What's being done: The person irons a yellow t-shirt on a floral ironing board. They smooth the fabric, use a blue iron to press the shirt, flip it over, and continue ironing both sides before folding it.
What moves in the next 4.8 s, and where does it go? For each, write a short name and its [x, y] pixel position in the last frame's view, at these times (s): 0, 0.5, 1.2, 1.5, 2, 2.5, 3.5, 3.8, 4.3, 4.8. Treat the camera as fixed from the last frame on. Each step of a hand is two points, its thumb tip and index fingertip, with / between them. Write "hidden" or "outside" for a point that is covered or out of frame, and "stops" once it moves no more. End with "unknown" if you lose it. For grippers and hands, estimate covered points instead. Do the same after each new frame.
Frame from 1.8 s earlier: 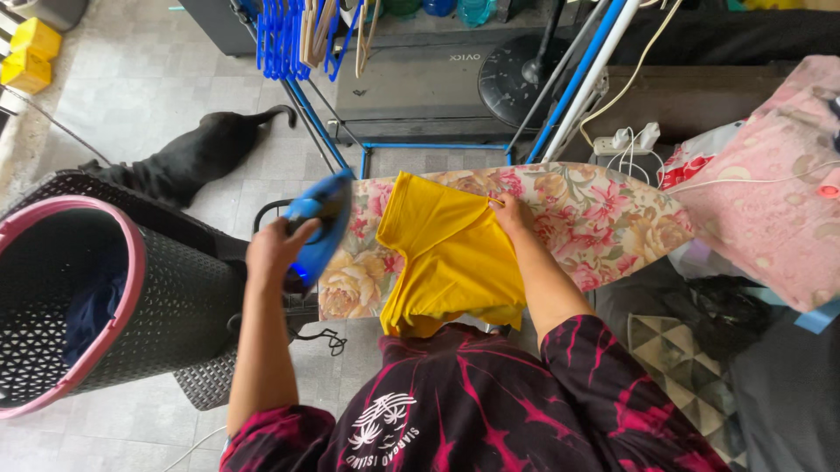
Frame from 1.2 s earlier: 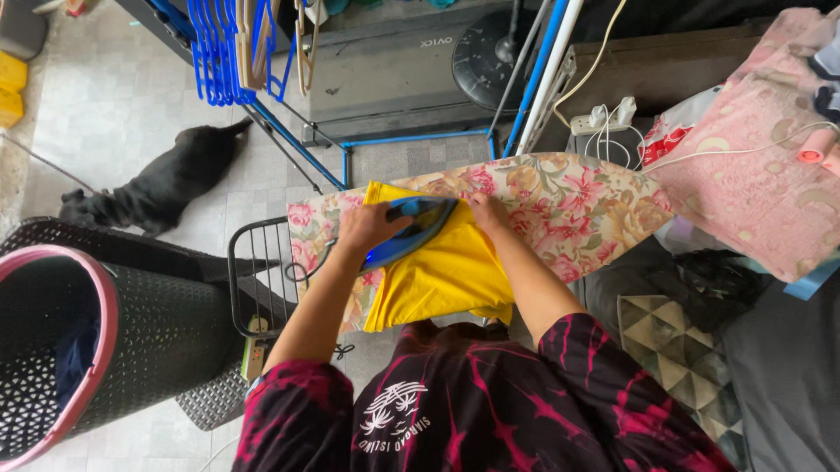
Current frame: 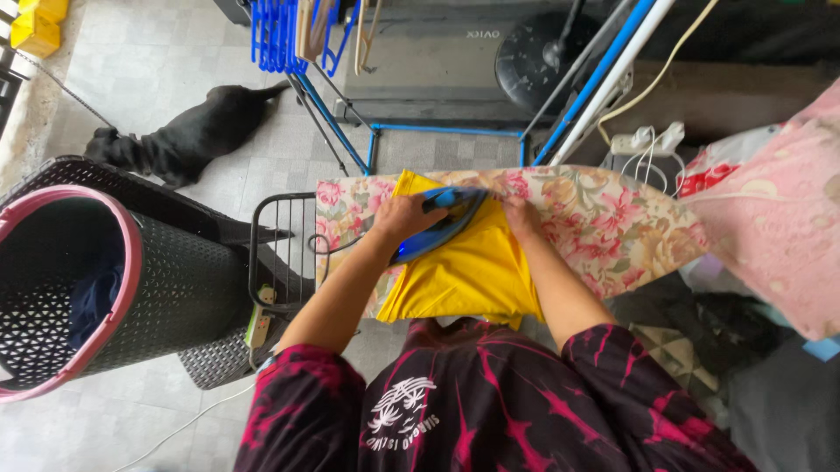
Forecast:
blue steam iron: [434, 222] [438, 213] [399, 223] [400, 199] [347, 242] [304, 246] [276, 246] stops
yellow t-shirt: [462, 262] [463, 260] [462, 249] [461, 251] [457, 252] [463, 262] [432, 263] [439, 263] [423, 267] [453, 327]
left hand: [441, 217]/[420, 209] [445, 202]/[421, 200] [401, 205]/[378, 209] [399, 181]/[375, 186] [340, 227]/[319, 235] [306, 225]/[279, 225] [391, 206]/[388, 201] [360, 219]/[360, 216] [361, 227]/[360, 221] [341, 344]/[339, 342]
right hand: [500, 198]/[500, 197] [499, 194]/[500, 192] [501, 191]/[504, 194] [501, 189]/[503, 192] [496, 193]/[503, 191] [472, 211]/[468, 207] [518, 288]/[524, 274] [529, 246]/[534, 239] [503, 279]/[512, 270] [575, 287]/[574, 288]

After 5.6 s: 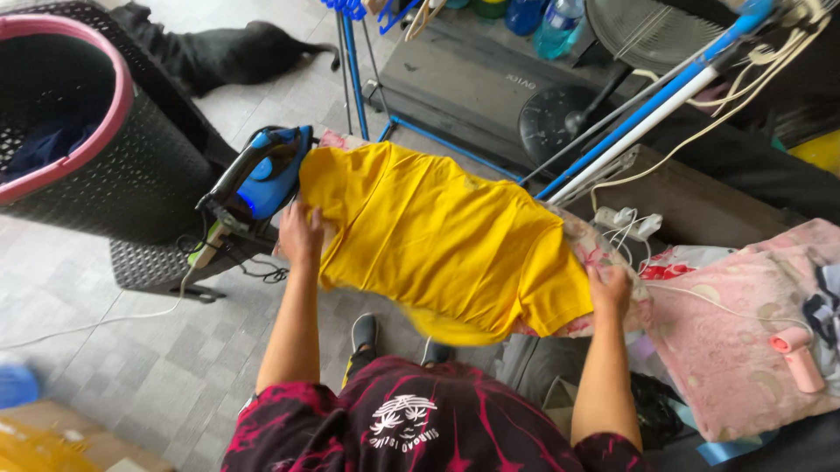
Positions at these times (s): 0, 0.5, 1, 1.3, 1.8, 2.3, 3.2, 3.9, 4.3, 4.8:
blue steam iron: [265, 176] [265, 176] [265, 176] [265, 176] [265, 176] [265, 176] [280, 171] [372, 224] [387, 199] [393, 183]
yellow t-shirt: [440, 240] [450, 251] [444, 259] [460, 251] [456, 248] [445, 243] [450, 243] [440, 248] stops
left hand: [322, 208]/[308, 205] [327, 257]/[319, 261] [322, 215]/[315, 216] [356, 174]/[348, 167] [348, 171]/[343, 164] [328, 227]/[306, 235] [271, 169]/[249, 162] [376, 226]/[353, 221] [392, 193]/[370, 187] [399, 173]/[377, 168]
right hand: [581, 263]/[598, 268] [617, 285]/[622, 281] [566, 254]/[576, 246] [421, 226]/[418, 211] [407, 213]/[412, 189] [393, 171]/[396, 162] [407, 165]/[406, 160] [407, 164]/[411, 162] [426, 163]/[430, 165] [431, 163]/[436, 163]

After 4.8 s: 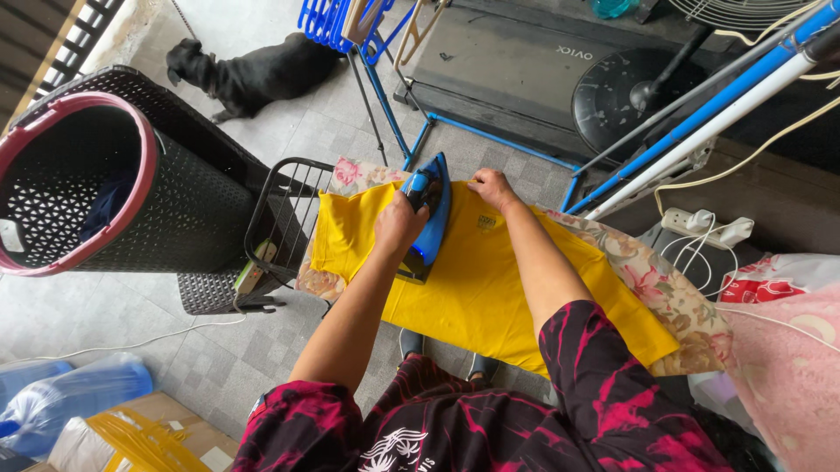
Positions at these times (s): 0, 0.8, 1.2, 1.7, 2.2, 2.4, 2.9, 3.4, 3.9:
blue steam iron: [423, 216] [442, 236] [394, 310] [393, 307] [406, 266] [410, 253] [417, 228] [412, 236] [419, 268]
left hand: [426, 208]/[403, 204] [446, 233]/[423, 228] [395, 320]/[372, 314] [400, 314]/[375, 310] [415, 268]/[389, 267] [420, 250]/[394, 251] [429, 223]/[401, 223] [421, 226]/[396, 234] [425, 269]/[401, 260]
right hand: [464, 183]/[470, 181] [473, 177]/[475, 179] [448, 180]/[451, 177] [408, 188]/[412, 177] [410, 178]/[416, 174] [427, 176]/[435, 173] [455, 179]/[462, 177] [453, 177]/[462, 174] [462, 179]/[469, 176]

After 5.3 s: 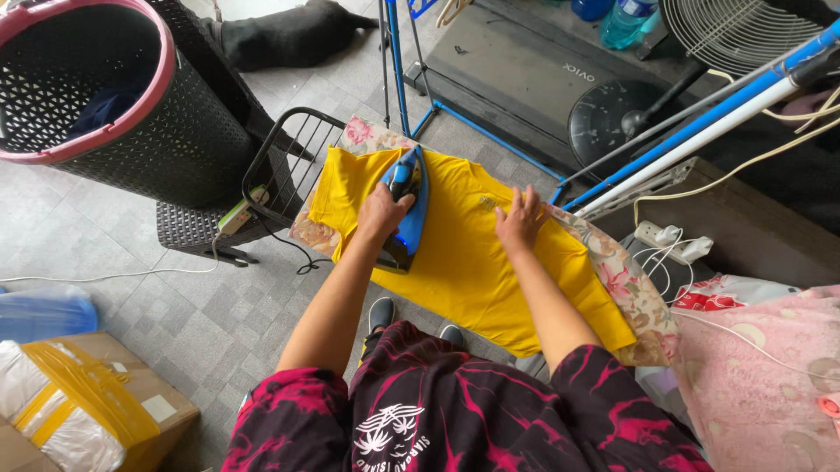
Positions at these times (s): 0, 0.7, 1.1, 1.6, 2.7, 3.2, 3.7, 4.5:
blue steam iron: [403, 207] [416, 218] [417, 237] [393, 254] [404, 217] [410, 184] [419, 147] [409, 218]
left hand: [412, 198]/[387, 193] [426, 210]/[406, 198] [428, 228]/[409, 213] [403, 252]/[377, 248] [419, 205]/[413, 223] [420, 166]/[415, 185] [429, 124]/[424, 147] [415, 203]/[407, 220]
right hand: [497, 211]/[517, 191] [555, 204]/[563, 209] [557, 203]/[564, 210] [549, 196]/[561, 193] [408, 140]/[414, 140] [446, 164]/[446, 159] [458, 168]/[449, 155] [447, 164]/[451, 157]

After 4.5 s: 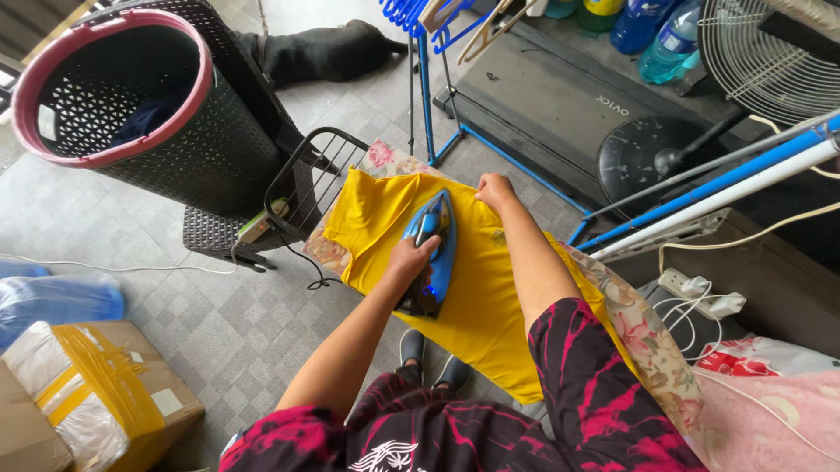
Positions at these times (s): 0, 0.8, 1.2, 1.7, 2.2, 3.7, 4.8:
blue steam iron: [429, 252] [468, 318] [462, 330] [525, 286] [499, 285] [512, 327] [565, 354]
left hand: [437, 238]/[427, 254] [485, 307]/[473, 310] [477, 322]/[463, 325] [535, 283]/[517, 286] [511, 277]/[494, 284] [518, 324]/[502, 327] [583, 353]/[564, 350]
right hand: [471, 194]/[476, 187] [609, 307]/[631, 295] [572, 260]/[578, 261] [577, 239]/[578, 246] [555, 234]/[560, 239] [598, 290]/[609, 294] [641, 359]/[648, 356]

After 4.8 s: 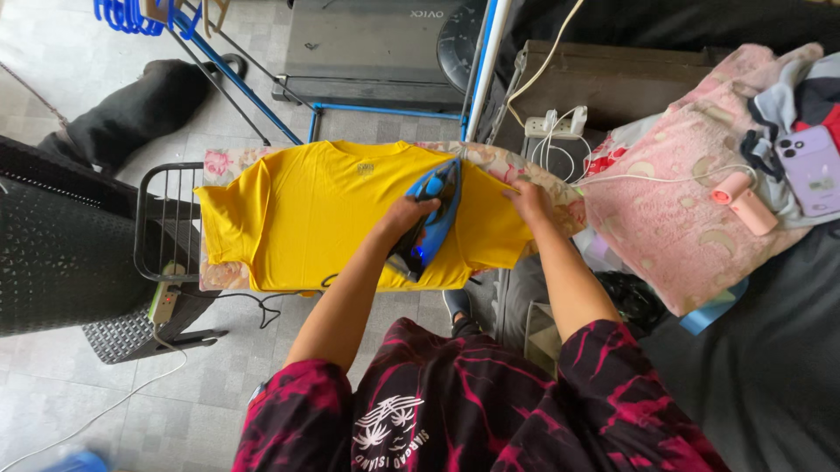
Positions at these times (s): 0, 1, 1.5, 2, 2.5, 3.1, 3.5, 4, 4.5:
blue steam iron: [428, 219] [340, 258] [387, 192] [420, 256] [417, 261] [158, 263] [152, 214] stops
yellow t-shirt: [361, 216] [367, 214] [360, 211] [375, 210] [364, 215] [352, 223] [310, 225] [300, 220] [312, 212]
left hand: [436, 207]/[429, 217] [342, 249]/[333, 260] [390, 181]/[380, 196] [426, 242]/[421, 254] [427, 244]/[416, 259] [172, 242]/[171, 256] [148, 200]/[150, 214] [279, 177]/[280, 147] [336, 172]/[338, 153]
right hand: [503, 192]/[510, 187] [434, 157]/[447, 154] [438, 155]/[448, 151] [527, 183]/[537, 179] [520, 184]/[530, 185] [427, 187]/[433, 178] [361, 194]/[356, 185] [352, 195]/[343, 186] [391, 189]/[396, 173]

